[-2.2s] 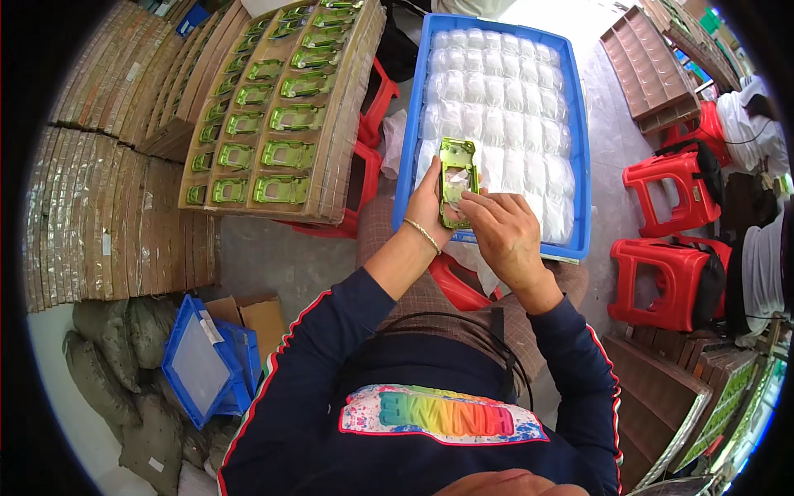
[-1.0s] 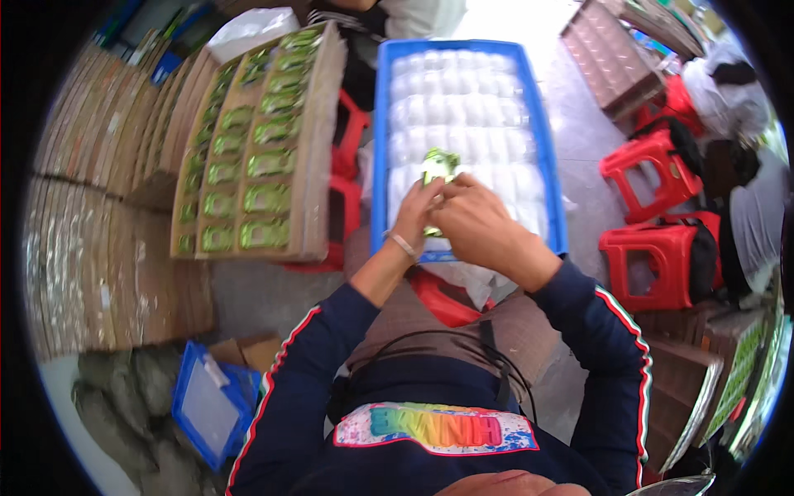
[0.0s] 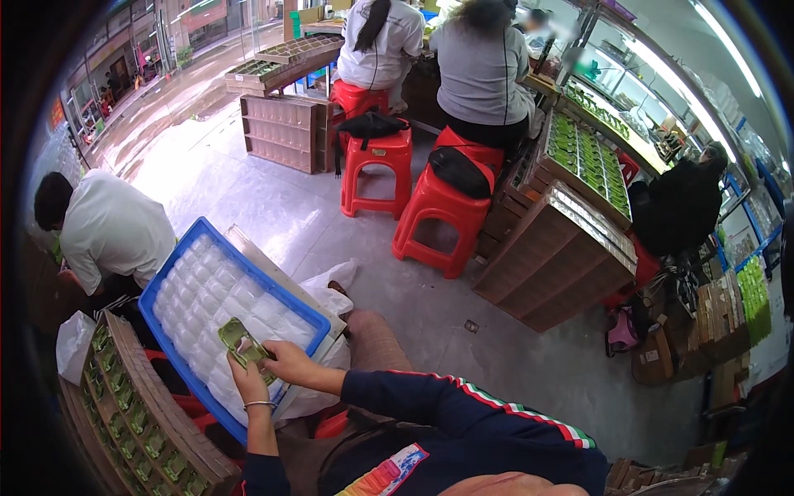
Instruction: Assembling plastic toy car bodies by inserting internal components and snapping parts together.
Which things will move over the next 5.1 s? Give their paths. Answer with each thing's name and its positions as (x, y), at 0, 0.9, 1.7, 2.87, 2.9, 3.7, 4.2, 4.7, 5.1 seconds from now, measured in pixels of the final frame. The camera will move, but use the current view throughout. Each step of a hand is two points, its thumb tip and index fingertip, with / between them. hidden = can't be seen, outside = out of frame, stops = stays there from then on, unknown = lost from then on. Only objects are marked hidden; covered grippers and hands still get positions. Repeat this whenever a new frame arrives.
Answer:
green toy car body: (247, 348) (247, 355) (242, 362) (245, 378) (244, 377) (242, 376) (234, 378) (195, 379) (112, 419)
left hand: (250, 362)/(237, 341) (249, 357)/(237, 347) (239, 371)/(229, 359) (246, 387)/(228, 373) (246, 387)/(227, 373) (244, 386)/(229, 374) (234, 386)/(223, 378) (197, 389)/(192, 383) (119, 430)/(110, 426)
right hand: (261, 364)/(263, 358) (258, 360)/(256, 352) (248, 364)/(252, 362) (254, 381)/(244, 375) (254, 381)/(243, 375) (253, 381)/(240, 370) (242, 382)/(230, 371) (220, 391)/(202, 365) (253, 407)/(236, 402)

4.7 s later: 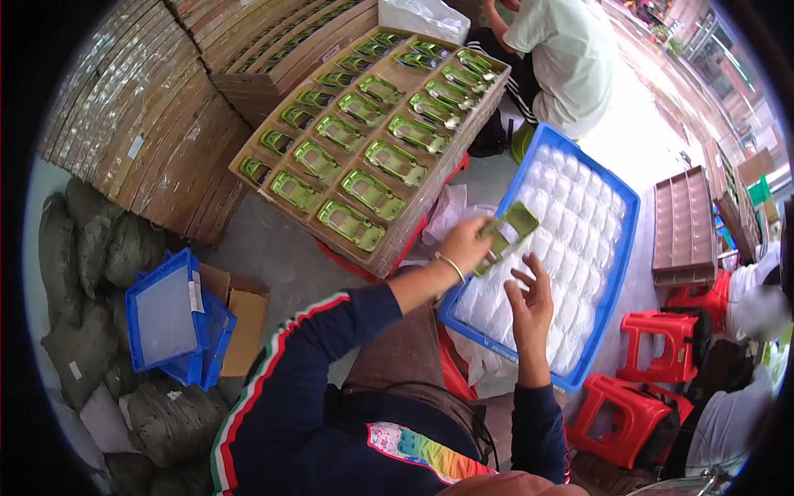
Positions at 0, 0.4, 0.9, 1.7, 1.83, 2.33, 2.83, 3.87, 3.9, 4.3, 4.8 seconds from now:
green toy car body: (505, 236) (386, 75) (396, 69) hidden hidden hidden hidden hidden hidden hidden (420, 86)
green toy car body: (418, 62) (418, 62) (418, 62) (418, 62) (418, 65) (418, 80) (493, 245) (485, 270) (485, 269) (509, 279) (530, 289)
clear plastic window insert: hidden hidden hidden hidden hidden hidden hidden (560, 289) (555, 291) (527, 311) (531, 319)
left hand: (493, 238)/(496, 228) (377, 94)/(372, 77) (382, 66)/(373, 56) (402, 59)/(403, 53) (395, 51)/(394, 42) (424, 74)/(412, 70) (492, 227)/(509, 233) (488, 256)/(502, 267) (488, 254)/(502, 265) (505, 256)/(525, 265) (518, 265)/(544, 279)
right hand: (509, 285)/(532, 256) (485, 314)/(489, 294) (484, 323)/(482, 304) (477, 333)/(476, 307) (474, 333)/(474, 306) (510, 306)/(513, 291) (579, 273)/(590, 268) (559, 286)/(564, 286) (550, 287)/(555, 288) (527, 327)/(530, 314) (534, 336)/(535, 326)

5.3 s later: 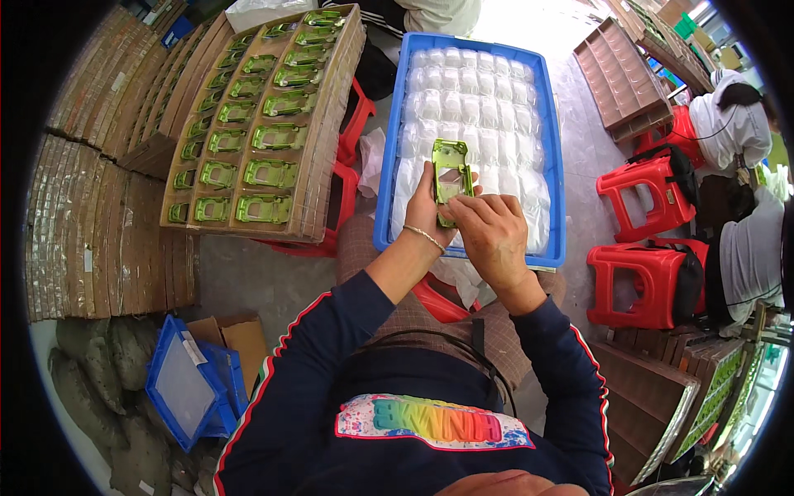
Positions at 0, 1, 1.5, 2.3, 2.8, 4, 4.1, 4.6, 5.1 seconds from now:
green toy car body: (452, 181) (458, 174) (448, 164) (470, 181) (458, 176) (439, 166) (439, 165) (429, 159) (391, 144)
left hand: (425, 165)/(460, 162) (433, 154)/(462, 166) (432, 148)/(459, 149) (458, 193)/(456, 157) (449, 186)/(446, 155) (430, 175)/(428, 159) (429, 174)/(431, 158) (421, 170)/(422, 154) (395, 152)/(394, 136)
right hand: (457, 216)/(456, 205) (468, 220)/(454, 208) (475, 216)/(445, 192) (462, 193)/(467, 188) (459, 194)/(462, 188) (441, 181)/(444, 177) (441, 179)/(444, 174) (430, 174)/(433, 170) (405, 166)/(407, 152)

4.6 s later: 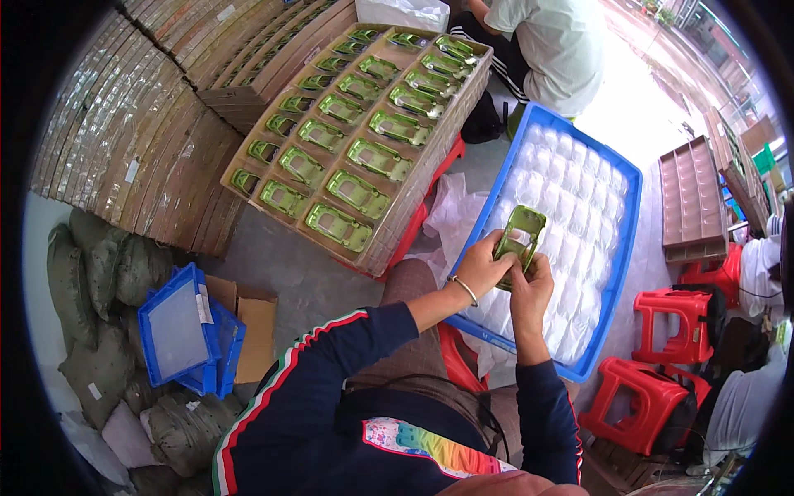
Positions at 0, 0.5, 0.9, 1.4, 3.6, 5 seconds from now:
green toy car body: (517, 244) (494, 214) (443, 145) (394, 63) hidden (408, 58)
green toy car body: (407, 40) (407, 40) (407, 40) (407, 40) (395, 31) (484, 266)
left hand: (507, 252)/(513, 237) (488, 222)/(493, 205) (437, 152)/(442, 140) (382, 66)/(377, 64) (376, 32)/(378, 31) (469, 229)/(501, 242)
right hand: (514, 261)/(518, 258) (495, 243)/(501, 230) (506, 299)/(526, 277) (516, 314)/(521, 295) (511, 325)/(512, 302) (555, 259)/(569, 248)

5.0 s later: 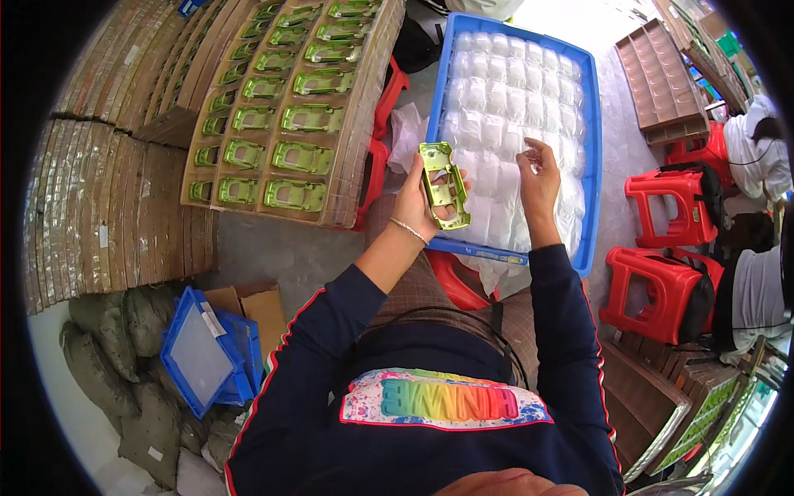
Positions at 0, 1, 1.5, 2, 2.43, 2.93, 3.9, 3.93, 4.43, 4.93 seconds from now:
green toy car body: (443, 186) (471, 197) (469, 207) (471, 211) (472, 212) (472, 211) (480, 193) (482, 194) (487, 186) (497, 196)
clear plastic window insert: (526, 151) (508, 217) (475, 234) (476, 236) (475, 236) (476, 236) hidden hidden hidden hidden
left hand: (414, 154)/(452, 157) (448, 165)/(480, 170) (445, 171)/(478, 176) (447, 174)/(481, 182) (448, 175)/(485, 183) (446, 174)/(484, 181) (468, 162)/(497, 174) (468, 161)/(498, 173) (483, 198)/(494, 151) (489, 206)/(492, 160)
right hand: (516, 159)/(528, 145) (500, 221)/(502, 211) (489, 253)/(485, 241) (488, 263)/(485, 254) (485, 265)/(486, 254) (487, 265)/(488, 253) (493, 250)/(479, 233) (494, 249)/(479, 230) (515, 234)/(527, 206) (496, 211)/(499, 202)

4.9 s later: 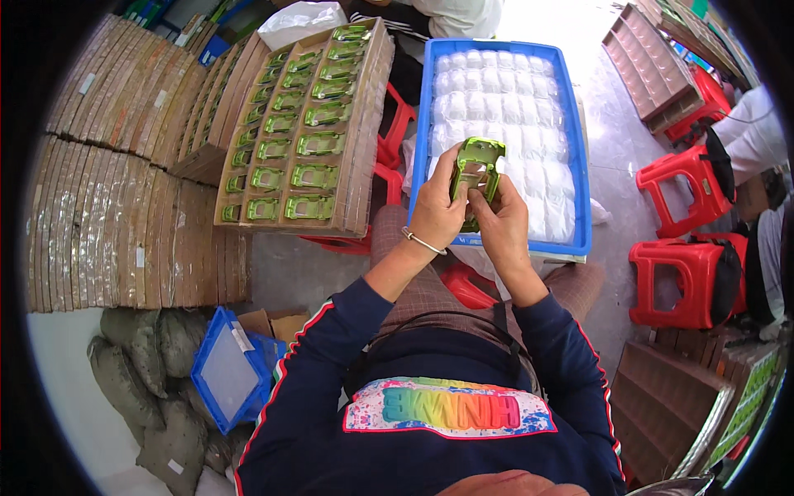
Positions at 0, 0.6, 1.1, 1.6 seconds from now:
green toy car body: (475, 181) (495, 104) (337, 51) (314, 42)
left hand: (465, 188)/(459, 146) (488, 110)/(477, 96) (336, 58)/(331, 58) (326, 39)/(323, 43)
right hand: (472, 191)/(475, 184) (498, 111)/(499, 106) (447, 108)/(452, 104) (491, 139)/(494, 143)

